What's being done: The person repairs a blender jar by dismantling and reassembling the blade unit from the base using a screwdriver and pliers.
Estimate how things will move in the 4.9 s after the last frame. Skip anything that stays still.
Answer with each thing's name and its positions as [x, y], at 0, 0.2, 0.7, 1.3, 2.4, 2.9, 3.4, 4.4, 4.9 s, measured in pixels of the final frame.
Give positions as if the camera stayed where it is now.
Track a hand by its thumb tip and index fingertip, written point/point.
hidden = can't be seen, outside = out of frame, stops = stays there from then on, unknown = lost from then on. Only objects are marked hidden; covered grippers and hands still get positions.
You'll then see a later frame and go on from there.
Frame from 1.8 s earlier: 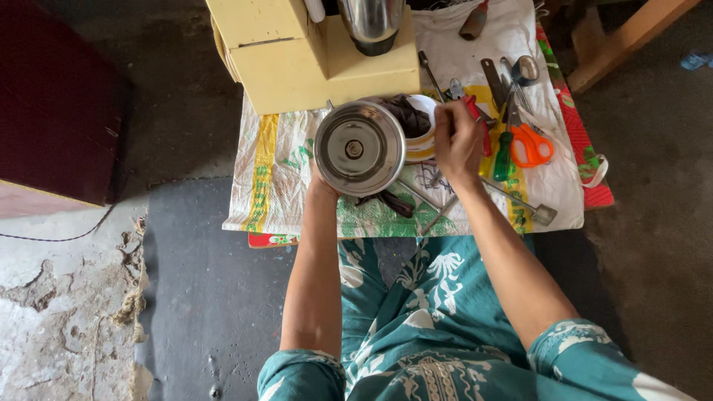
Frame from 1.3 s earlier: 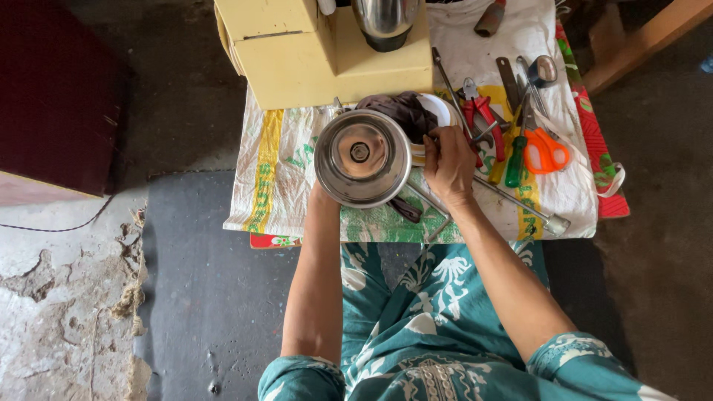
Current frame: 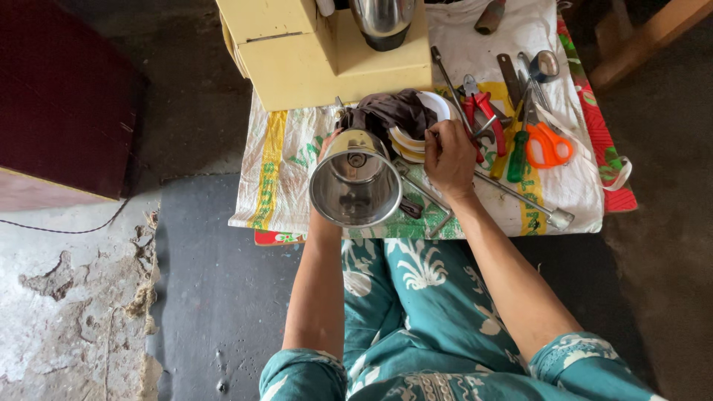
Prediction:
steel blender jar with black base and yellow coupler: [355, 179] [362, 176] [370, 166] [367, 161] [390, 171] [387, 169] [387, 169] [387, 150] [384, 149]
left hand: [332, 139]/[340, 130] [354, 153]/[345, 127] [337, 139]/[341, 121] [338, 139]/[341, 123] [344, 138]/[351, 112] [355, 143]/[353, 96] [354, 144]/[354, 99] [416, 182]/[381, 117] [405, 186]/[375, 118]
right hand: [429, 131]/[434, 134] [430, 132]/[435, 134] [427, 132]/[432, 133] [426, 134]/[431, 135] [425, 131]/[430, 132] [404, 166]/[392, 129] [396, 167]/[400, 128] [424, 162]/[427, 135] [418, 167]/[425, 138]

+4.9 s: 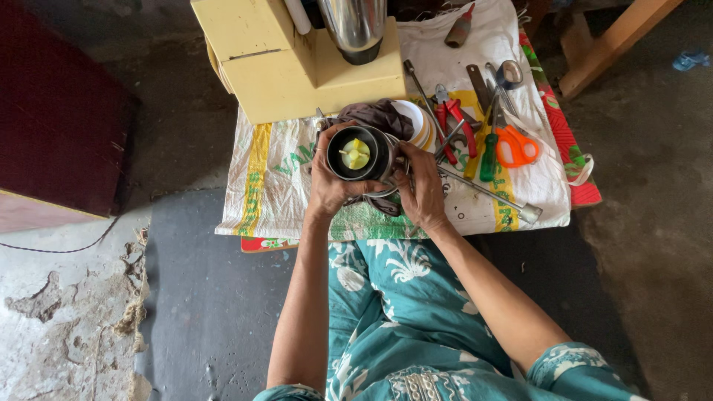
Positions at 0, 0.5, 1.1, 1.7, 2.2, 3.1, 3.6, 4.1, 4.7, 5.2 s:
steel blender jar with black base and yellow coupler: [362, 155] [361, 156] [364, 159] [366, 159] [367, 160] [358, 152] [367, 158] [374, 163] [372, 164] [341, 157]
left hand: [383, 189]/[352, 126] [382, 188]/[349, 125] [369, 167]/[342, 125] [363, 161]/[339, 148] [365, 146]/[341, 158] [317, 156]/[331, 145] [323, 154]/[334, 143] [324, 155]/[336, 144] [325, 152]/[335, 140] [324, 155]/[343, 151]
right hand: [395, 170]/[402, 143] [397, 165]/[402, 145] [402, 162]/[402, 148] [401, 162]/[401, 151] [401, 162]/[401, 153] [393, 147]/[375, 131] [384, 165]/[378, 162] [366, 163]/[365, 164] [367, 162]/[366, 162] [406, 140]/[400, 146]

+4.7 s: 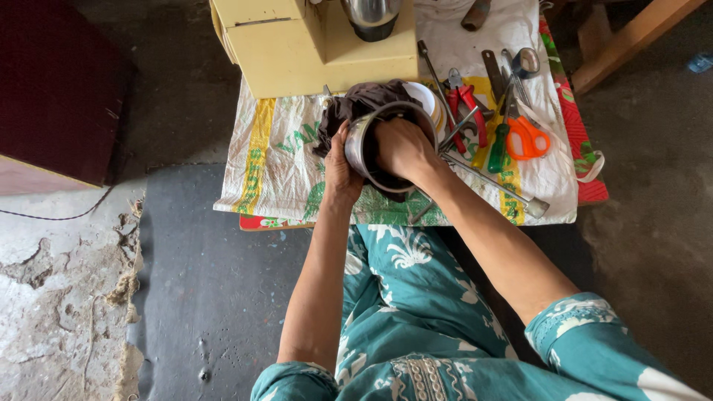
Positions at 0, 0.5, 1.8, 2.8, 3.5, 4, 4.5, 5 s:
steel blender jar with black base and yellow coupler: [387, 146] [354, 137] [358, 133] [368, 137] [368, 138] [373, 136] [381, 142] [393, 147]
left hand: [338, 130]/[349, 119] [336, 133]/[355, 130] [343, 138]/[360, 136] [345, 138]/[360, 138] [345, 137]/[360, 137] [341, 132]/[358, 132] [340, 131]/[349, 121] [346, 131]/[357, 123]
right hand: [381, 144]/[380, 144] [425, 122]/[417, 129] [408, 134]/[409, 133] [411, 135]/[410, 137] [409, 136]/[410, 136] [406, 137]/[407, 133] [400, 147]/[398, 141] [387, 147]/[386, 148]

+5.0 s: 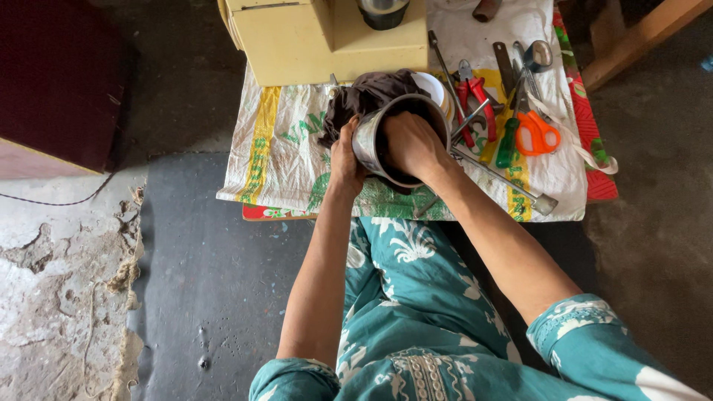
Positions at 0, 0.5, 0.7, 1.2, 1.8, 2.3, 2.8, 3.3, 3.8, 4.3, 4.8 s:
steel blender jar with black base and yellow coupler: [397, 140] [396, 141] [395, 143] [393, 144] [395, 142] [394, 146] [391, 143] [392, 141] [392, 142] [393, 143] [387, 164]
right hand: [391, 141]/[390, 141] [390, 138]/[388, 147] [388, 146]/[391, 140] [378, 144]/[380, 150] [384, 143]/[387, 143] [386, 145]/[389, 152] [381, 146]/[385, 148] [381, 151]/[385, 151] [378, 152]/[381, 152] [378, 152]/[380, 149] [347, 60]/[349, 53]

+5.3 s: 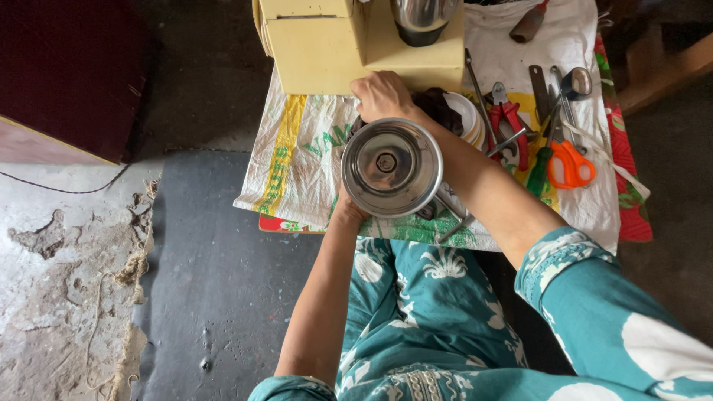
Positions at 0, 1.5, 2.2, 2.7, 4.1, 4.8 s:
steel blender jar with black base and yellow coupler: [391, 168] [406, 161] [409, 160] [407, 151] [408, 143] [407, 144]
left hand: [388, 176]/[384, 161] [356, 146]/[373, 135] [361, 141]/[380, 133] [358, 128]/[386, 119] [361, 126]/[378, 112] [361, 124]/[384, 116]
right hand: [364, 98]/[366, 100] [417, 154]/[419, 173] [398, 151]/[420, 176] [406, 150]/[409, 161] [411, 146]/[408, 154] [407, 144]/[405, 153]

